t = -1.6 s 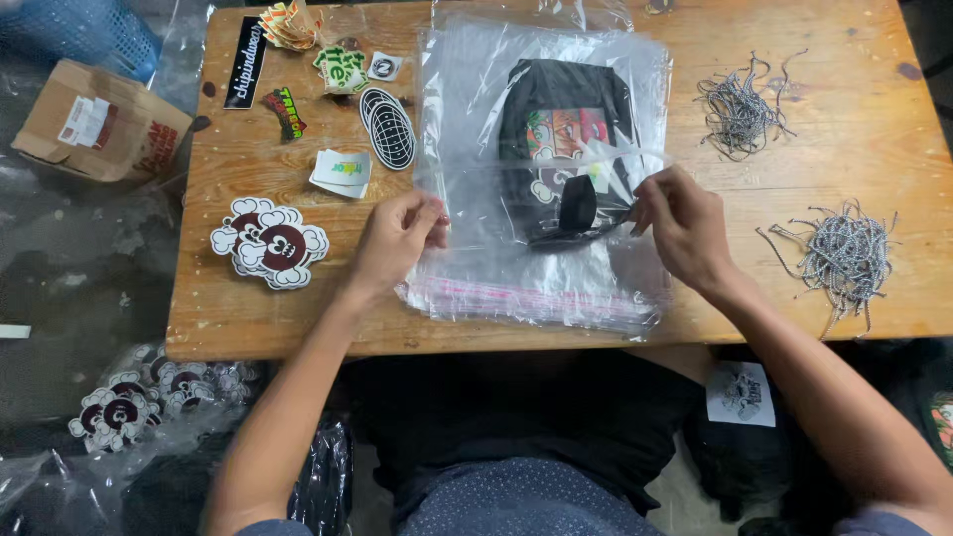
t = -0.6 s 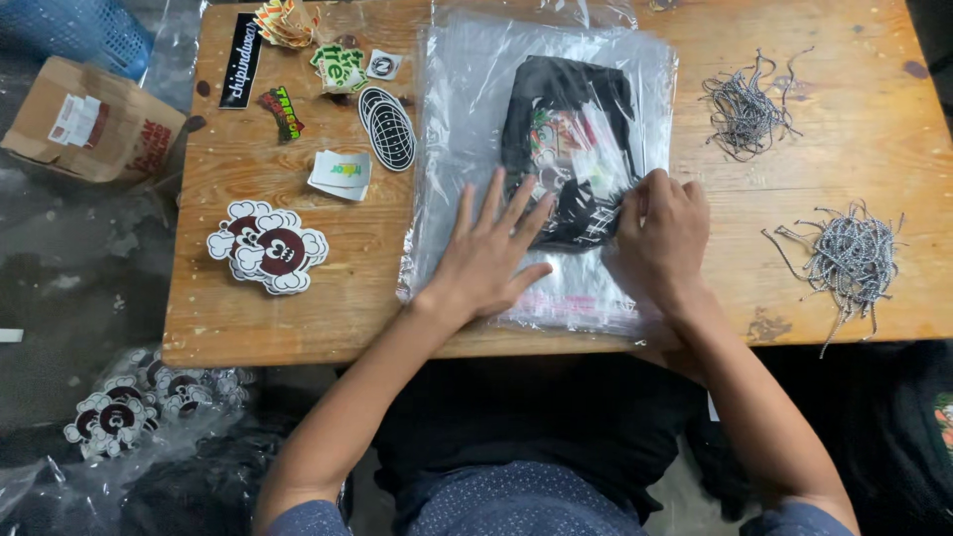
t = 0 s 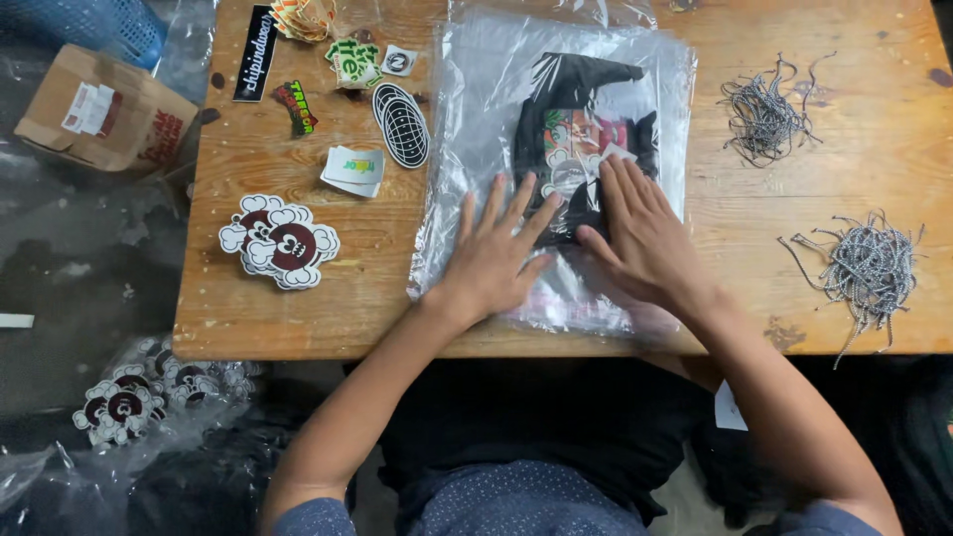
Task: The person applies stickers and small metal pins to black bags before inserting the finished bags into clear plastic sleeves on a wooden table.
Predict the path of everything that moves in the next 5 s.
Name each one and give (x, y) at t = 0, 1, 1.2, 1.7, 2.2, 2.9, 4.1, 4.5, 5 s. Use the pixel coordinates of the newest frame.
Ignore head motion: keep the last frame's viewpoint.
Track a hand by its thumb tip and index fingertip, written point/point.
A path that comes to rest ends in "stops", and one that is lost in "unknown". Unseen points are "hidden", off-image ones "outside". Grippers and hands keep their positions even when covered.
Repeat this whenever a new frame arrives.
black pouch with colorful print in clear sleeve: (584, 149) (636, 124) (667, 119) (282, 455) outside outside outside outside outside
stack of black pouches in clear sleeves: (209, 485) (209, 485) (209, 485) (209, 485) (231, 503) (266, 530) outside outside outside
left hand: (553, 252)/(560, 191) (604, 233)/(584, 166) (465, 151)/(540, 127) (116, 465)/(180, 433) outside outside outside outside outside
right hand: (573, 230)/(603, 167) (653, 159)/(662, 168) (659, 188)/(696, 144) (377, 443)/(352, 433) outside (133, 535)/(92, 509) outside outside outside

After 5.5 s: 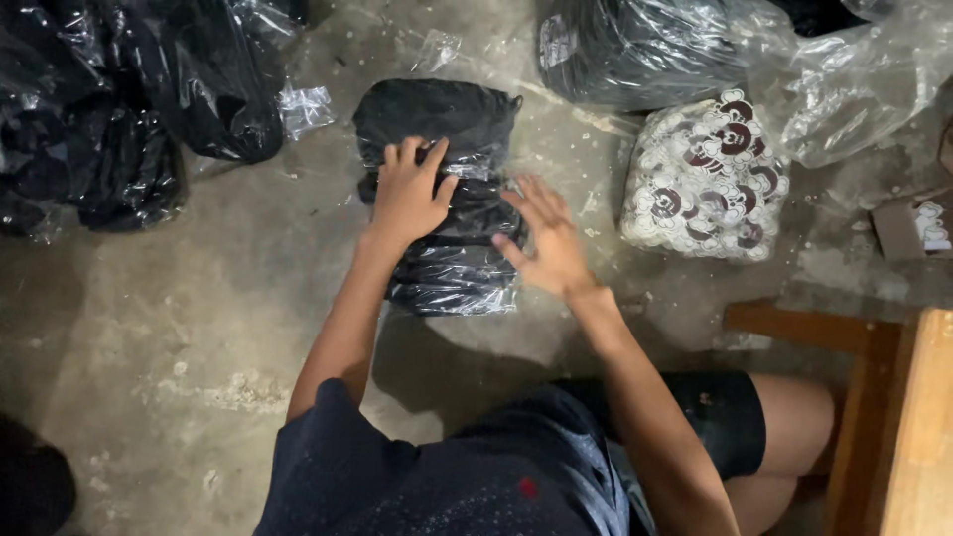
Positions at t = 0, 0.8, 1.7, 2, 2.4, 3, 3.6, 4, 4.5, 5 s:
left hand: (454, 181)/(444, 145) outside outside outside outside outside outside outside outside outside
right hand: (492, 239)/(499, 191) outside outside outside outside outside outside outside outside outside

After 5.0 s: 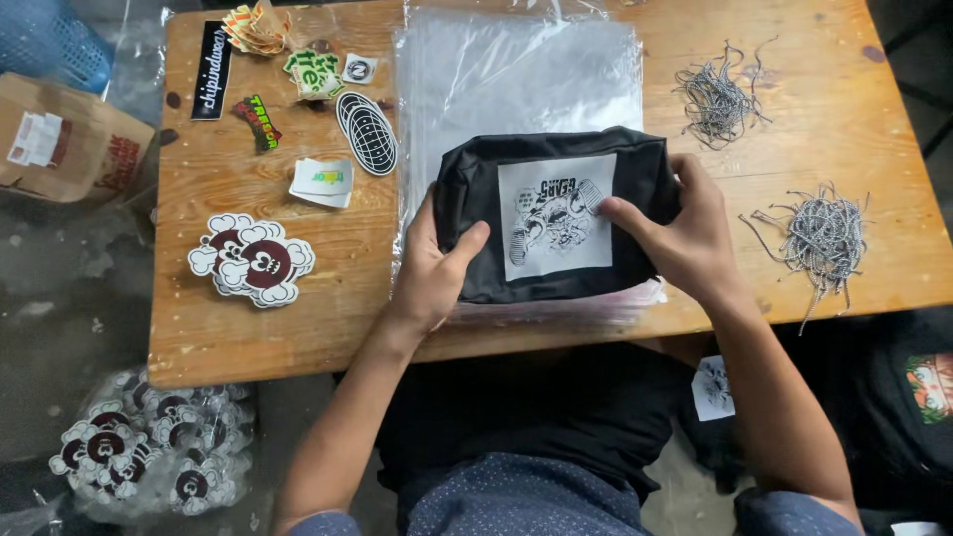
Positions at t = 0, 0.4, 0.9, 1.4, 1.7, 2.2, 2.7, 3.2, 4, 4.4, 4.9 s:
black pouch with white printed patch: (554, 216) (565, 127) (525, 187) stops
short black-and-white string: hidden hidden hidden hidden hidden (785, 220) (888, 192) (612, 223) (461, 257) (409, 269) (477, 206)
skull-and-crossbones hang tag: (265, 264) (265, 264) (265, 264) (265, 264) (265, 264) (265, 264) (265, 264) (265, 264) (269, 255) (250, 238) (487, 108)
left hand: (484, 217)/(474, 176) (492, 151)/(456, 115) (482, 174)/(460, 98) (525, 197)/(524, 147) (572, 201)/(585, 154) (758, 218)/(771, 215) (865, 214)/(857, 226) (561, 227)/(558, 233) (200, 308)/(189, 310) (212, 273)/(207, 275) (477, 118)/(486, 120)
right hand: (609, 201)/(647, 173) (642, 173)/(650, 181) (543, 195)/(546, 139) (534, 203)/(536, 154) (583, 200)/(594, 150) (797, 210)/(793, 215) (921, 177)/(909, 179) (667, 93)/(658, 115) (281, 259)/(302, 231) (281, 225)/(293, 217) (526, 81)/(516, 94)

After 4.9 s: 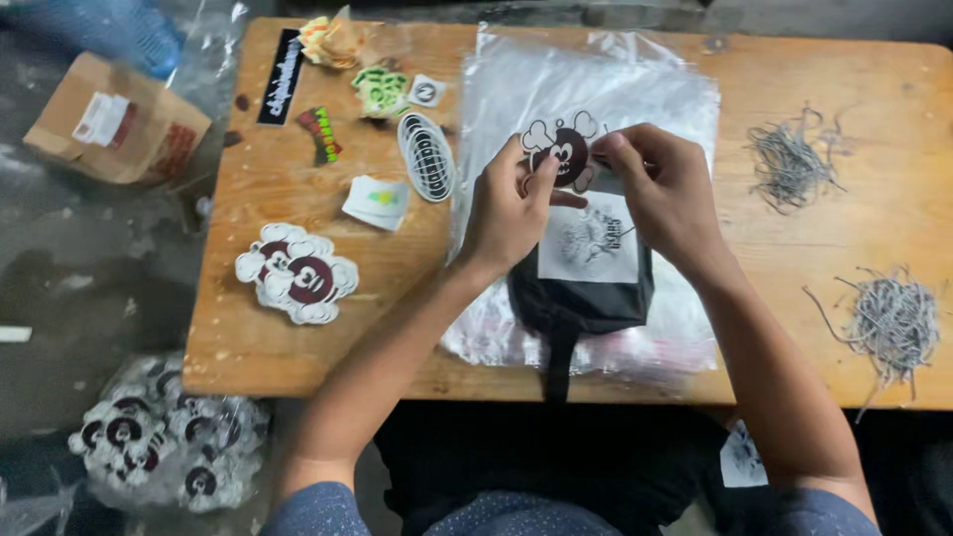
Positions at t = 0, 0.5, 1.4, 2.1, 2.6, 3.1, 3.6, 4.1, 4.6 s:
black pouch with white printed patch: (585, 246) (585, 246) (585, 246) (585, 246) (589, 234) (577, 150) (591, 140) stops
short black-and-white string: (534, 247) (622, 187) (612, 195) (660, 205) (670, 176) (680, 146) (605, 234) (597, 226) (594, 234)
skull-and-crossbones hang tag: (563, 155) (599, 194) (604, 203) (630, 211) (635, 177) (641, 145) (637, 194) (636, 197) (632, 201)
left hand: (551, 164)/(559, 165) (607, 197)/(603, 220) (587, 218)/(607, 192) (594, 230)/(618, 208) (548, 214)/(524, 190) (536, 151)/(514, 131) (562, 243)/(592, 226) (592, 214)/(584, 220) (575, 226)/(583, 233)
right hand: (607, 132)/(593, 143) (623, 186)/(623, 187) (623, 199)/(618, 164) (696, 168)/(683, 168) (672, 199)/(670, 205) (685, 151)/(686, 160) (613, 248)/(616, 239) (603, 242)/(607, 233) (610, 242)/(609, 235)

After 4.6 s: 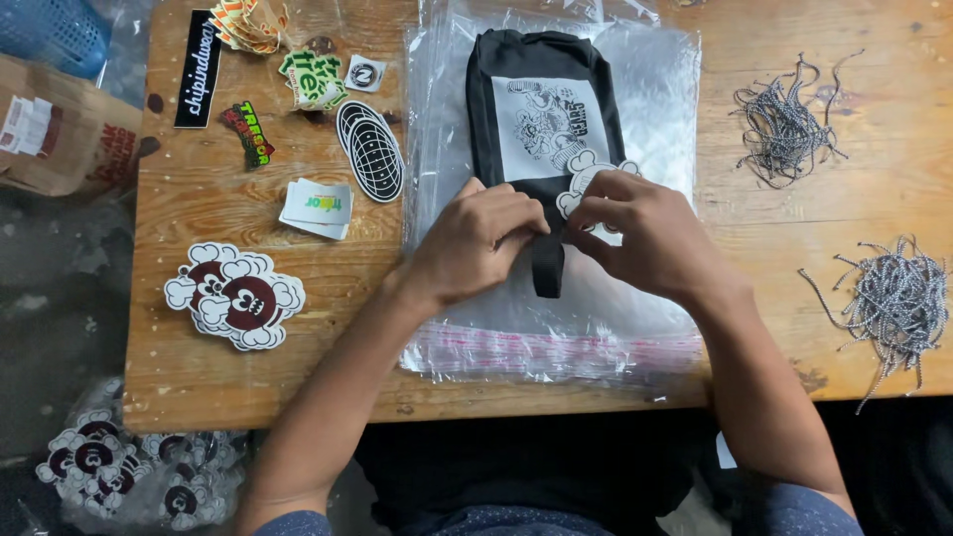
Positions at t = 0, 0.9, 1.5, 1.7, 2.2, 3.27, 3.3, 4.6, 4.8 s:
short black-and-white string: (557, 234) (550, 219) (585, 257) (555, 258) (543, 255) (570, 239) (572, 239) (559, 241) (562, 239)
skull-and-crossbones hang tag: (597, 194) (576, 205) (574, 221) (565, 244) (558, 263) (573, 258) stops
left hand: (534, 227)/(542, 236) (515, 206)/(526, 199) (497, 178)/(496, 184) (501, 176)/(497, 174) (519, 185)/(510, 177) (541, 208)/(540, 176) (543, 209)/(542, 179) (542, 203)/(555, 208) (543, 203)/(552, 205)
right hand: (576, 240)/(574, 233) (581, 228)/(566, 210) (601, 245)/(580, 248) (591, 260)/(562, 258) (564, 263)/(547, 269) (586, 196)/(565, 196) (588, 192)/(567, 195) (638, 182)/(609, 178) (597, 193)/(580, 184)

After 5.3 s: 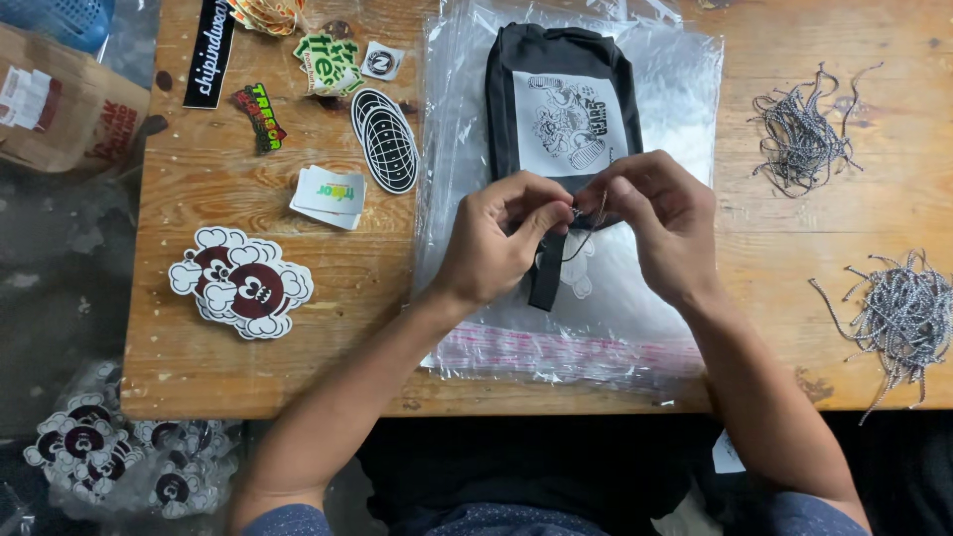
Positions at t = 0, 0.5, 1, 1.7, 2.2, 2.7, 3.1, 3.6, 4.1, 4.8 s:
short black-and-white string: (587, 229) (579, 226) (571, 225) (570, 233) (569, 233) (566, 222) (575, 223) (575, 212) (565, 213) (568, 222)
left hand: (568, 200)/(576, 198) (565, 198)/(574, 195) (562, 199)/(566, 200) (556, 213)/(574, 202) (563, 219)/(565, 222) (558, 210)/(560, 222) (568, 216)/(573, 226) (569, 209)/(573, 218) (571, 216)/(574, 231) (569, 222)/(570, 226)
right hand: (606, 179)/(594, 179) (587, 188)/(590, 178) (565, 213)/(564, 189) (566, 221)/(566, 223) (568, 220)/(569, 222) (572, 220)/(570, 220) (586, 220)/(584, 238) (577, 216)/(575, 207) (582, 216)/(577, 237) (581, 212)/(571, 210)

